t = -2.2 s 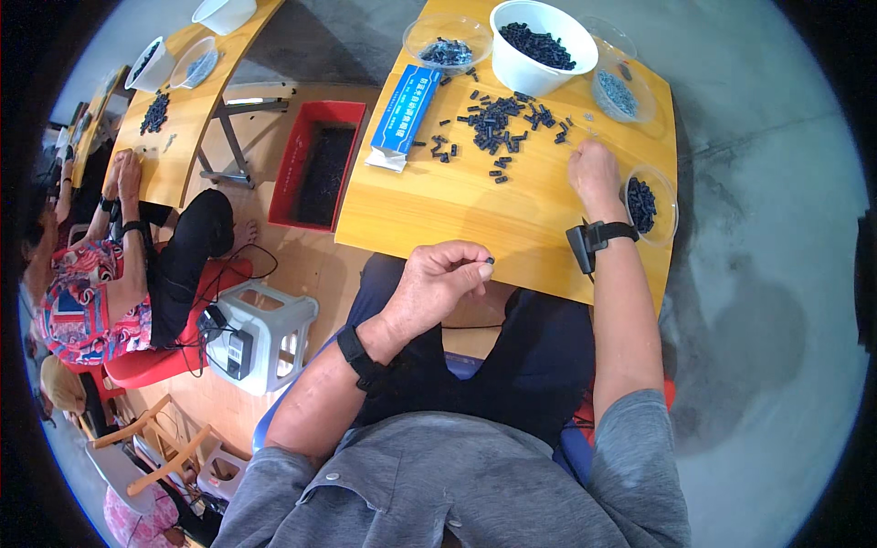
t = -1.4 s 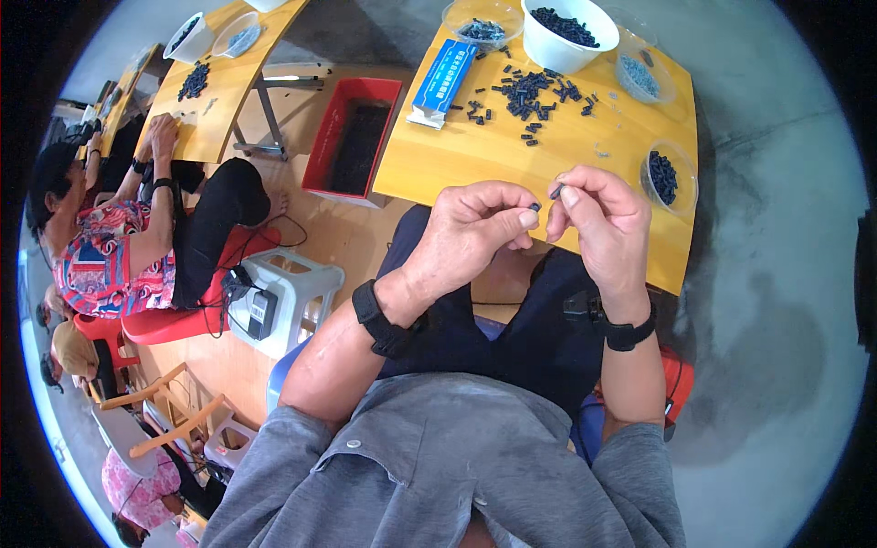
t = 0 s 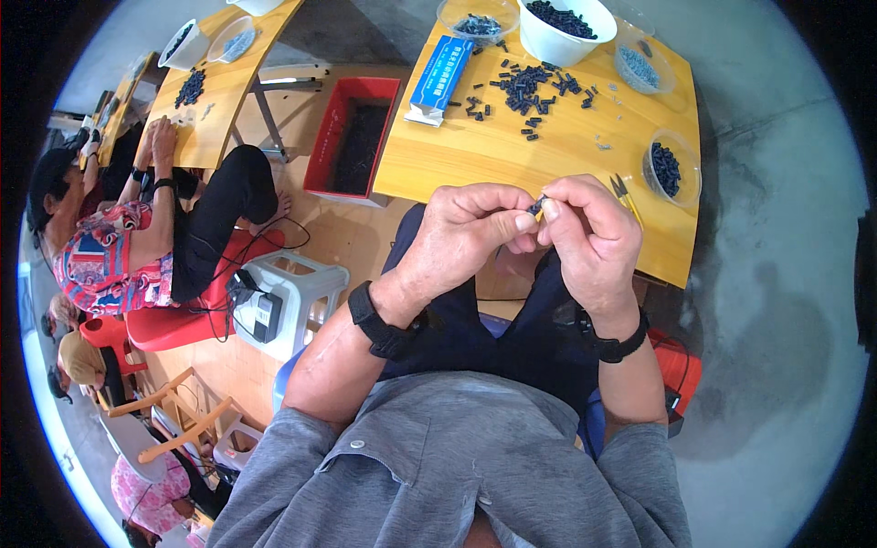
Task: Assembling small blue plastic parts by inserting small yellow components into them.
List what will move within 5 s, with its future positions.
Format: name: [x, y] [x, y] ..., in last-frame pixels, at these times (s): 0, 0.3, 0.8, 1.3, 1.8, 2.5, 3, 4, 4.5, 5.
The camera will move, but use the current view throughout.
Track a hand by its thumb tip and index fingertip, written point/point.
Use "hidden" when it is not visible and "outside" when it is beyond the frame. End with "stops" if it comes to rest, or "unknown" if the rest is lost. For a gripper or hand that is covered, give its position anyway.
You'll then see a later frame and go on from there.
small dark blue plastic part: [532, 210] [531, 204] [533, 204] [553, 220] [550, 225] [552, 227] hidden hidden hidden hidden
small dark blue plastic sleeve: [540, 203] [539, 196] [537, 200] [556, 218] [553, 222] [555, 225] hidden hidden hidden hidden
left hand: [528, 216]/[537, 215] [528, 210]/[536, 207] [531, 208]/[540, 210] [549, 228]/[556, 227] [543, 234]/[550, 233] [545, 249]/[557, 249] [545, 250]/[566, 243] [508, 206]/[507, 202] [498, 209]/[496, 204] [494, 203]/[497, 205]
right hand: [549, 207]/[550, 197] [547, 200]/[549, 191] [544, 200]/[547, 193] [567, 220]/[563, 210] [562, 228]/[558, 218] [572, 196]/[550, 267] [550, 213]/[501, 233] [645, 140]/[646, 136] [589, 109]/[593, 105] [583, 111]/[591, 114]

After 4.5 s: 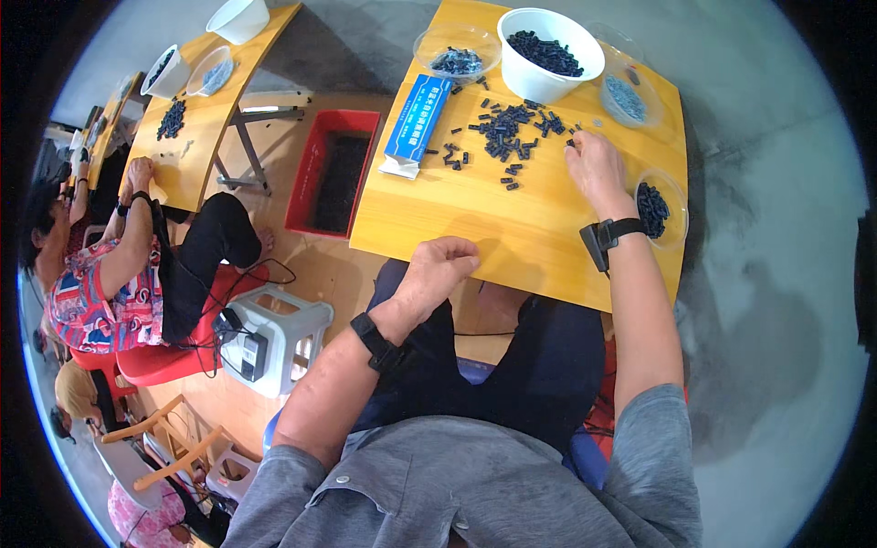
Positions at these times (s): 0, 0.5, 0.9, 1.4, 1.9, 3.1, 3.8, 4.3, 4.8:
small dark blue plastic part: [570, 142] [559, 160] [545, 180] [513, 246] [501, 290] [485, 263] [502, 271] [501, 285] [502, 290]
tiny light blue insert: hidden hidden hidden hidden hidden hidden [527, 249] [509, 290] [506, 298]
left hand: [476, 261]/[475, 255] [473, 255]/[475, 256] [479, 245]/[479, 234] [499, 257]/[502, 236] [499, 291]/[498, 288] [487, 271]/[487, 269] [501, 279]/[503, 267] [502, 294]/[506, 285] [502, 298]/[505, 292]
right hand: [573, 148]/[577, 143] [566, 151]/[575, 153] [558, 179]/[545, 172] [535, 239]/[519, 236] [515, 277]/[511, 286] [582, 179]/[584, 181] [539, 248]/[533, 249] [525, 288]/[516, 292] [519, 296]/[513, 294]

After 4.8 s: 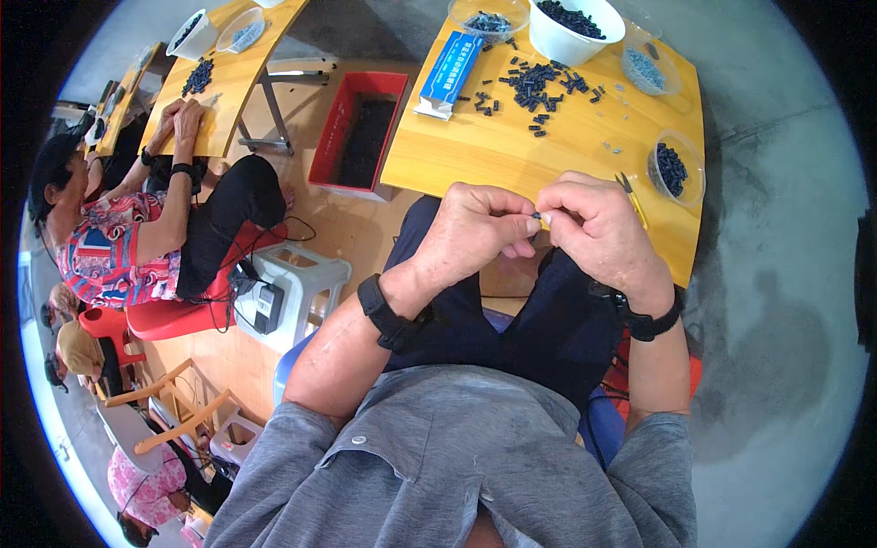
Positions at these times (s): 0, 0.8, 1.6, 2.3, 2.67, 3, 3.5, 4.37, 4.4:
small dark blue plastic part: [534, 215] [554, 202] [531, 201] [516, 200] [509, 193] [497, 195] [493, 193] [487, 186] [486, 186]
tiny light blue insert: [540, 216] [558, 202] hidden hidden hidden hidden hidden hidden hidden
left hand: [534, 223]/[536, 220] [553, 212]/[555, 209] [539, 233]/[541, 234] [516, 205]/[517, 207] [506, 199]/[507, 199] [497, 200]/[498, 200] [492, 198]/[493, 200] [484, 190]/[486, 188] [485, 190]/[486, 188]
right hand: [553, 215]/[547, 212] [570, 208]/[572, 202] [556, 229]/[556, 228] [606, 104]/[604, 102] [585, 82]/[588, 82] [566, 83]/[572, 86] [599, 91]/[600, 89] [621, 89]/[621, 91] [626, 89]/[627, 92]

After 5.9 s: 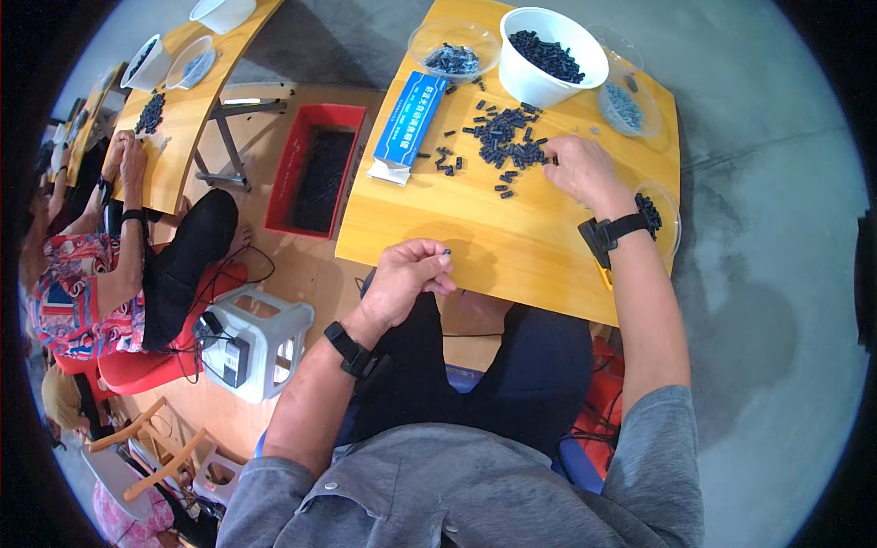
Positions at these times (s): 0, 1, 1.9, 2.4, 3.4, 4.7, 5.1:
small dark blue plastic part: hidden [450, 251] [475, 253] [521, 313] [519, 337] [525, 335] [525, 329]
small dark blue plastic sleeve: hidden hidden [524, 235] [536, 309] [527, 341] [536, 337] [532, 336]
right hand: [556, 164]/[555, 161] [547, 168]/[544, 163] [534, 239]/[523, 233] [552, 311]/[545, 300] [545, 339]/[539, 336] [552, 336]/[549, 331] [548, 332]/[545, 329]

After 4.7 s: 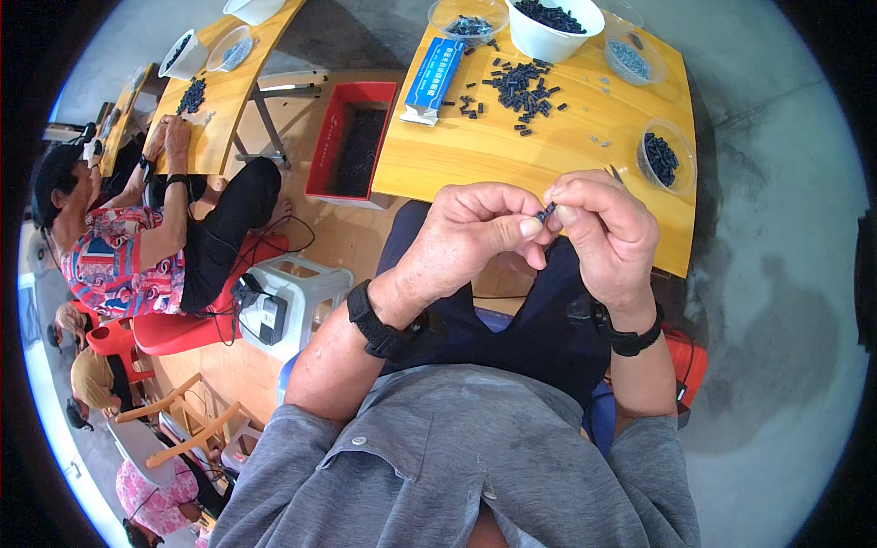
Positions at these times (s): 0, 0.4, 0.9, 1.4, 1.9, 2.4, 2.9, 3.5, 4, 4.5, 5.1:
small dark blue plastic part: [541, 216] [541, 213] [535, 214] [542, 221] [545, 214] [546, 229] [546, 240] hidden hidden hidden hidden
small dark blue plastic sleeve: [550, 208] [546, 208] [538, 212] [545, 219] [548, 209] [547, 227] hidden hidden hidden hidden hidden
small dark blue plastic part: hidden hidden hidden hidden hidden [525, 132] [525, 132] [525, 132] [525, 132] [525, 132] [519, 153]
left hand: [533, 225]/[545, 221] [534, 221]/[544, 219] [527, 220]/[541, 224] [540, 224]/[553, 228] [539, 225]/[549, 225] [544, 241]/[555, 240] [540, 242]/[557, 237] [550, 229]/[561, 209] [484, 189]/[481, 183] [475, 184]/[475, 180] [490, 170]/[490, 164]
right hand: [565, 207]/[560, 200] [560, 205]/[557, 200] [549, 207]/[546, 199] [552, 214]/[547, 208] [600, 197]/[581, 204] [566, 199]/[533, 257] [557, 206]/[544, 270] [593, 183]/[590, 224] [633, 139]/[636, 143] [535, 143]/[536, 131] [524, 158]/[524, 159]

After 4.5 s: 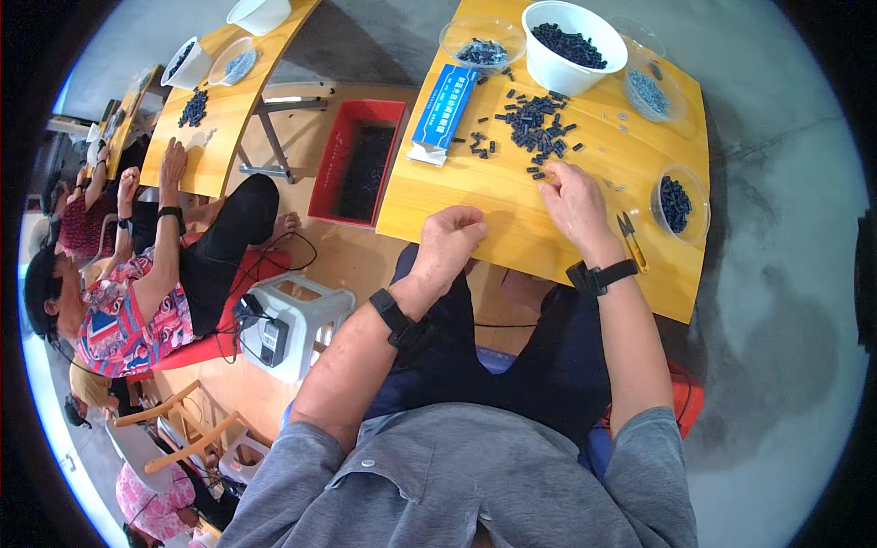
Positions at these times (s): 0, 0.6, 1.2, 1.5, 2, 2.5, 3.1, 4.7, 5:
small dark blue plastic part: [539, 175] [531, 200] [523, 221] [507, 217] [503, 230] [507, 218] [536, 247] [531, 321] [522, 327]
tiny light blue insert: hidden hidden hidden hidden hidden hidden [563, 225] [540, 316] hidden
left hand: [483, 229]/[483, 223] [499, 219]/[500, 210] [516, 223]/[519, 218] [509, 220]/[518, 222] [502, 235]/[503, 229] [504, 223]/[507, 224] [535, 254]/[540, 246] [526, 318]/[536, 309] [519, 322]/[527, 315]
right hand: [548, 186]/[549, 172] [536, 206]/[536, 206] [531, 229]/[527, 226] [519, 233]/[516, 233] [608, 151]/[608, 149] [602, 143]/[602, 143] [577, 222]/[566, 219] [560, 313]/[547, 307] [540, 321]/[532, 320]

